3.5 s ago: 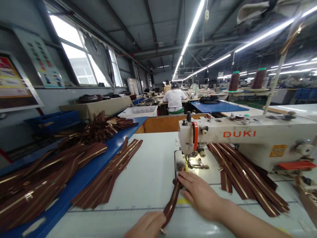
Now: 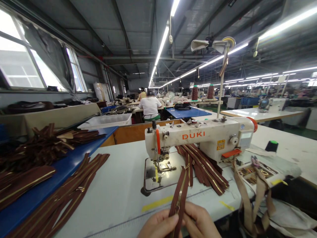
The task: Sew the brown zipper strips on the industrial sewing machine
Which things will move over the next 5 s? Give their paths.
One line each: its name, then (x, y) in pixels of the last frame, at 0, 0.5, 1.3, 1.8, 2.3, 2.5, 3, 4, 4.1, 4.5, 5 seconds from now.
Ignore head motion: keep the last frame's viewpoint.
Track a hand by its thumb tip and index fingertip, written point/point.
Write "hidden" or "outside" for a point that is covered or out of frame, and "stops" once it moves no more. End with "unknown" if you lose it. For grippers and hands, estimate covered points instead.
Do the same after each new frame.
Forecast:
brown zipper strip with gold teeth: (178, 206) (185, 215) (146, 197) (154, 182) (155, 178) (156, 179) (155, 179) (156, 178) (156, 179) (157, 178) (159, 179)
right hand: (177, 211)/(172, 220) (185, 189)/(183, 203) (148, 209)/(153, 221) (157, 191)/(161, 192) (160, 183)/(159, 186) stops

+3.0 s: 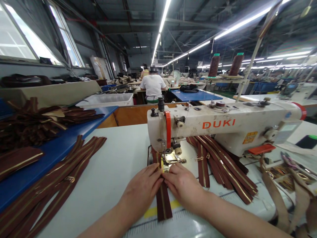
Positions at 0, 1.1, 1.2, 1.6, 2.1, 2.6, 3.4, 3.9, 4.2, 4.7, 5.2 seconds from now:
brown zipper strip with gold teeth: (160, 175) (161, 172) (161, 173) (162, 172) (165, 174) (165, 169) (164, 170) (164, 169) (164, 169) (164, 167) (163, 166)
left hand: (160, 178)/(165, 170) (161, 176)/(165, 167) (161, 176)/(165, 167) (163, 177)/(167, 169) (166, 179)/(169, 170) (166, 175)/(168, 167) (166, 181)/(169, 170) (166, 178)/(168, 168) (166, 178)/(168, 168) (166, 176)/(168, 167) (167, 187)/(169, 173)

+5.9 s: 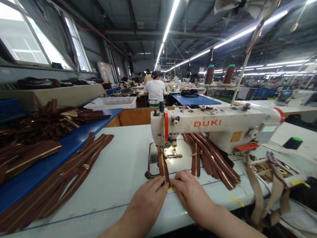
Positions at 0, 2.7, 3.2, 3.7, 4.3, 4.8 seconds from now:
left hand: (164, 192)/(170, 186) (163, 164)/(167, 160) (164, 184)/(169, 180) (165, 189)/(171, 187) (162, 191)/(171, 183) (164, 191)/(173, 184)
right hand: (174, 186)/(169, 188) (163, 147)/(162, 148) (174, 180)/(170, 183) (172, 185)/(169, 191) (173, 192)/(169, 189) (173, 175)/(170, 178)

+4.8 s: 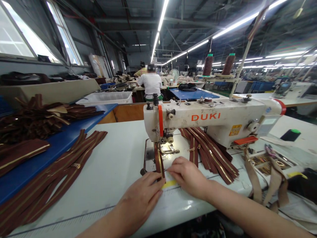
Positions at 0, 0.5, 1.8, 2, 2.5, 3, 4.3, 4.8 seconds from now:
brown zipper strip with gold teeth: (158, 151) (158, 151) (156, 146) (156, 145) (157, 146) (157, 144) (147, 145) (142, 161)
left hand: (160, 190)/(170, 182) (160, 191)/(169, 182) (160, 168)/(164, 163) (160, 169)/(165, 163) (158, 172)/(161, 163) (157, 159)/(160, 155) (141, 171)/(151, 165) (156, 174)/(156, 177)
right hand: (170, 172)/(167, 176) (163, 165)/(163, 168) (162, 159)/(163, 161) (163, 162)/(164, 163) (165, 166)/(165, 167) (163, 159)/(163, 160) (162, 162)/(164, 165) (164, 179)/(161, 175)

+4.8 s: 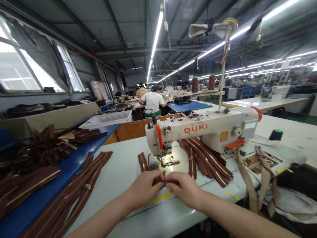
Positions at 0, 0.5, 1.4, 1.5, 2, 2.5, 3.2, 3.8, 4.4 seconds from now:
brown zipper strip with gold teeth: (148, 173) (120, 203) (110, 207) (110, 206) (112, 206) (112, 207) (116, 207) (123, 212) (153, 222)
left hand: (160, 184)/(161, 186) (113, 208)/(97, 223) (154, 180)/(160, 180) (155, 179)/(160, 180) (154, 179)/(159, 180) (152, 181)/(159, 180) (152, 183)/(161, 180) (153, 185)/(160, 185) (157, 182)/(163, 187)
right hand: (168, 187)/(165, 184) (153, 182)/(158, 182) (165, 171)/(160, 172) (166, 175)/(161, 174) (163, 174)/(163, 177) (163, 173)/(164, 176) stops

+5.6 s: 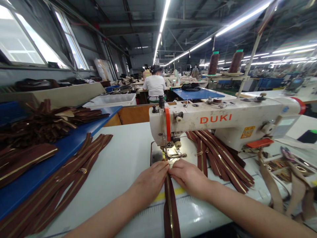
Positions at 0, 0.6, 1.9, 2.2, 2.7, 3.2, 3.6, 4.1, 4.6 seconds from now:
brown zipper strip with gold teeth: (171, 218) (171, 213) (171, 200) (171, 200) (171, 201) (173, 202) stops
left hand: (164, 174)/(171, 169) (162, 175)/(169, 167) (163, 167)/(170, 161) (161, 169)/(169, 163) (163, 167)/(169, 163) (169, 201)/(178, 192) (176, 209)/(183, 197) (177, 208)/(184, 204) (176, 205)/(185, 198)
right hand: (171, 175)/(168, 178) (171, 175)/(173, 180) (171, 168)/(171, 171) (171, 168)/(171, 171) (172, 167)/(169, 168) (178, 180)/(176, 185) (180, 186)/(176, 194) (178, 188)/(175, 195) (180, 185)/(175, 192)

